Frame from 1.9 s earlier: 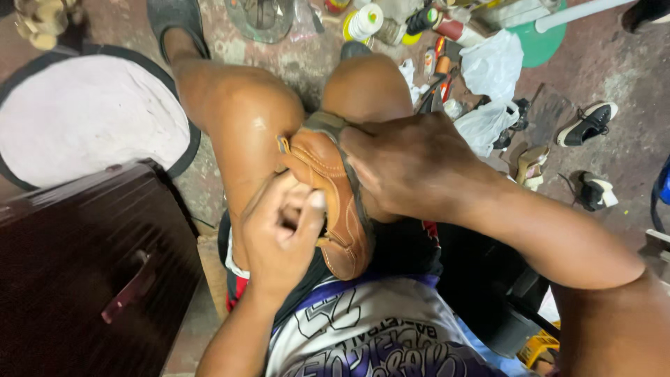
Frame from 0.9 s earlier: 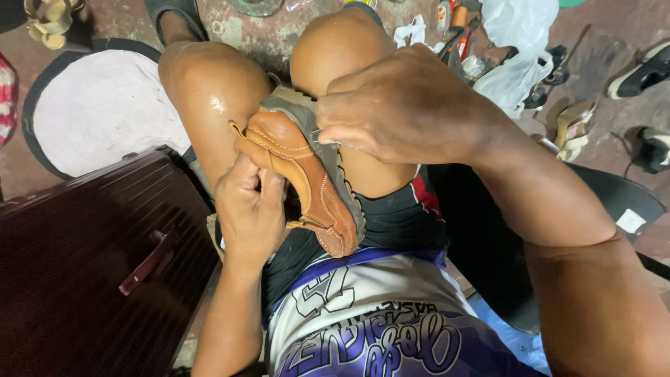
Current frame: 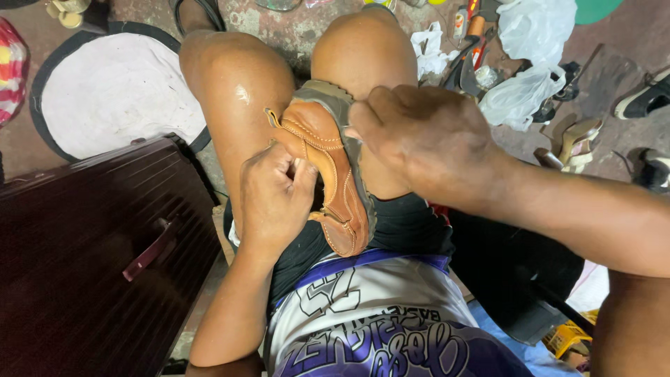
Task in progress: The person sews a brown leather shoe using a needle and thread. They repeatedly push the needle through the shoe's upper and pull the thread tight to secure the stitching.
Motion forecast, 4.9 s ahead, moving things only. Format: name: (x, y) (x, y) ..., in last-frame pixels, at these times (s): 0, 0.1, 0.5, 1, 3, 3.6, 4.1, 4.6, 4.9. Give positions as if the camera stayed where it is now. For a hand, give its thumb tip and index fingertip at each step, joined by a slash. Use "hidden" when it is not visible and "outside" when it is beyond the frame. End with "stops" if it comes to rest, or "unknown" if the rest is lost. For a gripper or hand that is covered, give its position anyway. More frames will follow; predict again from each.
sewing awl with yellowish handle: (349, 128) (356, 122) (374, 117) hidden hidden hidden (415, 125) (369, 141) (369, 141)
thin sewing thread: (305, 147) (305, 143) (355, 123) (363, 123) (348, 161) (382, 116) (373, 122) (345, 125) (230, 177)
left hand: (307, 158)/(300, 165) (306, 158)/(305, 161) (305, 159)/(313, 159) (298, 165)/(296, 160) (366, 172)/(353, 63) (375, 153)/(347, 37) (261, 179)/(274, 160) (281, 171)/(257, 200) (169, 185)/(163, 215)
right hand: (373, 138)/(374, 128) (362, 131)/(393, 119) (380, 127)/(427, 105) (406, 114)/(454, 113) (559, 29)/(575, 27) (520, 82)/(500, 64) (416, 124)/(389, 88) (316, 170)/(329, 106) (318, 168)/(335, 110)

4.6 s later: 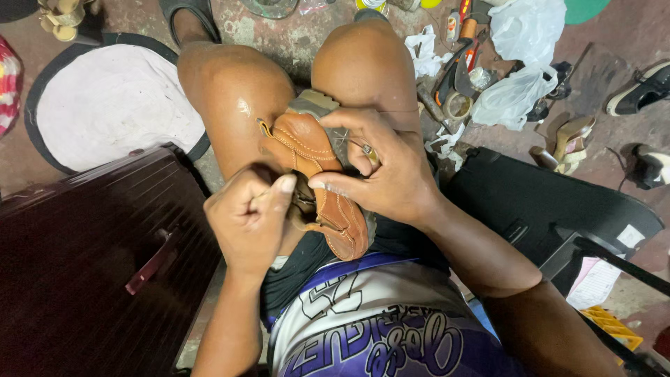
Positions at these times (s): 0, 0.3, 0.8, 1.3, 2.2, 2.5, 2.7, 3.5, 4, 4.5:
sewing awl with yellowish handle: (367, 151) (368, 151) (392, 158) (381, 151) (398, 135) (352, 142) (354, 141) (471, 117) (413, 171) (363, 153)
thin sewing thread: (343, 136) (233, 193) (356, 148) (350, 143) (363, 146) (299, 168) (303, 168) (391, 109) (381, 109) (381, 109)
left hand: (283, 183)/(261, 213) (174, 201)/(169, 231) (309, 176)/(294, 178) (291, 173)/(282, 192) (300, 175)/(298, 156) (305, 172)/(301, 169) (305, 177)/(299, 191) (313, 160)/(315, 145) (324, 170)/(322, 156) (321, 170)/(319, 159)
right hand: (316, 182)/(326, 119) (319, 179)/(333, 122) (365, 197)/(380, 93) (338, 196)/(357, 113) (377, 141)/(384, 153) (310, 134)/(333, 147) (315, 129)/(337, 142) (488, 84)/(458, 80) (388, 162)/(378, 145) (369, 157)/(353, 138)

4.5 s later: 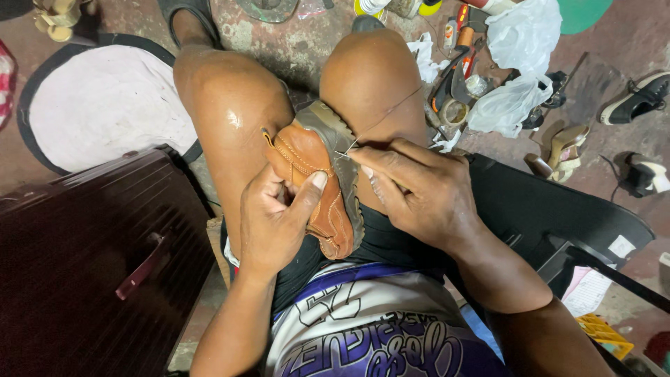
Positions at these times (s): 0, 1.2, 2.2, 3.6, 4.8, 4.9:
brown leather shoe: (319, 180) (304, 200) (331, 189) stops
sewing awl with yellowish handle: (366, 165) hidden (406, 156) (373, 148) (421, 156) (427, 153)
thin sewing thread: (382, 117) hidden (296, 214) (316, 170) (355, 133) (368, 152)
left hand: (321, 180)/(320, 169) (295, 195)/(294, 178) (264, 216)/(281, 214) (311, 184)/(308, 190) (362, 181)/(348, 163) (361, 166)/(356, 153)
right hand: (371, 169)/(357, 151) (322, 154)/(329, 147) (383, 157)/(386, 144) (355, 174)/(390, 140) (387, 164)/(433, 156) (385, 160)/(429, 150)

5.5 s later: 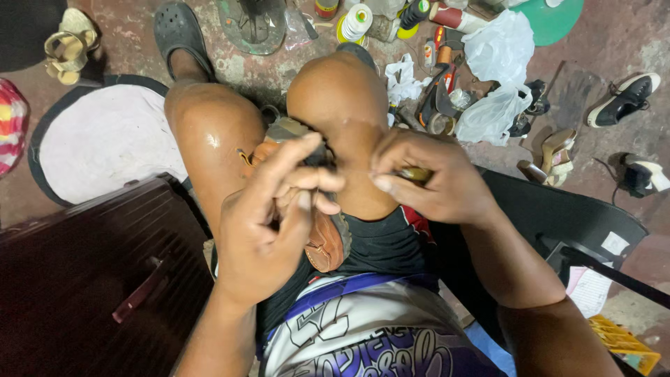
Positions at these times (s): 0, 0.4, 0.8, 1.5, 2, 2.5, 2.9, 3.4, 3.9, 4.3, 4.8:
brown leather shoe: (307, 192) (321, 183) (313, 185) (307, 186) (312, 190) (311, 193) (301, 190) (306, 182) (298, 185) (308, 189) (303, 185)
sewing awl with yellowish handle: (410, 174) (323, 164) (409, 136) hidden hidden (343, 185) (377, 165) (361, 149) (347, 153) (384, 174) (389, 163)
thin sewing thread: (351, 171) (314, 165) (350, 160) (333, 167) (360, 153) (324, 173) (332, 154) (272, 188) (236, 188) (332, 160) (333, 160)
left hand: (307, 195)/(308, 136) (340, 191)/(303, 112) (332, 196)/(282, 125) (340, 194)/(303, 118) (342, 196)/(311, 113) (337, 193)/(293, 115) (270, 210)/(259, 182) (257, 208)/(233, 242) (177, 195)/(174, 190) (287, 196)/(279, 202) (264, 205)/(256, 200)
right hand: (372, 180)/(385, 172) (324, 169)/(330, 156) (365, 145)/(369, 117) (488, 48)/(500, 40) (582, 88)/(610, 81) (357, 178)/(348, 137) (344, 195)/(343, 127) (309, 178)/(323, 117) (301, 181)/(307, 117) (363, 214)/(362, 119) (363, 173)/(375, 163)

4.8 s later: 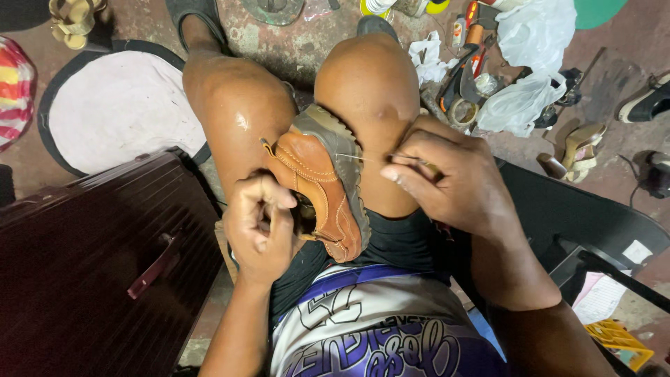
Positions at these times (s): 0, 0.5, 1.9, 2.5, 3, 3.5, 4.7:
brown leather shoe: (322, 181) (316, 182) (323, 175) (324, 180) (323, 175) (314, 181) (382, 159)
sewing awl with yellowish handle: (417, 164) hidden (453, 132) (401, 183) (368, 167) hidden (470, 162)
thin sewing thread: (356, 157) (293, 180) (396, 119) (395, 110) (395, 110) (395, 110) (366, 129)
left hand: (281, 200)/(274, 196) (303, 187)/(289, 207) (303, 153)/(314, 132) (317, 179)/(325, 164) (317, 178)/(324, 168) (317, 175)/(317, 178) (364, 198)/(365, 176)
right hand: (387, 173)/(401, 162) (349, 151)/(353, 163) (466, 144)/(457, 121) (378, 172)/(365, 158) (378, 172)/(361, 152) (342, 176)/(343, 163) (447, 155)/(454, 148)

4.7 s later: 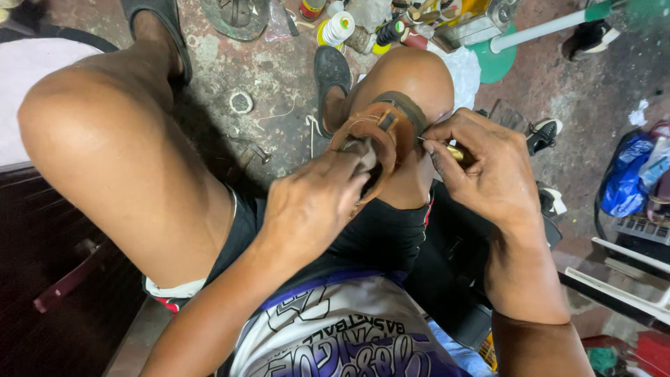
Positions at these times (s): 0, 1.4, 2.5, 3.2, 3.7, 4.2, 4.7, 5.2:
brown leather shoe: (375, 145) (314, 169) (313, 169) (322, 165) (331, 154) (344, 154) (337, 149) (332, 155)
sewing awl with yellowish handle: (448, 150) hidden (367, 139) (449, 125) (430, 153) (421, 153) hidden hidden
thin sewing thread: (356, 121) (305, 176) (309, 170) (372, 130) (369, 149) (350, 147) (336, 148) (333, 169)
left hand: (359, 179)/(361, 157) (307, 165)/(323, 153) (305, 174)/(307, 179) (283, 175)/(284, 158) (364, 159)/(367, 144) (320, 152)/(318, 88) (372, 166)/(350, 88) (366, 182)/(343, 85)
right hand: (430, 144)/(435, 138) (378, 158)/(377, 153) (342, 157)/(392, 141) (406, 126)/(451, 123) (381, 152)/(422, 146) (389, 166)/(403, 155) (375, 124)/(372, 113) (506, 91)/(506, 83)

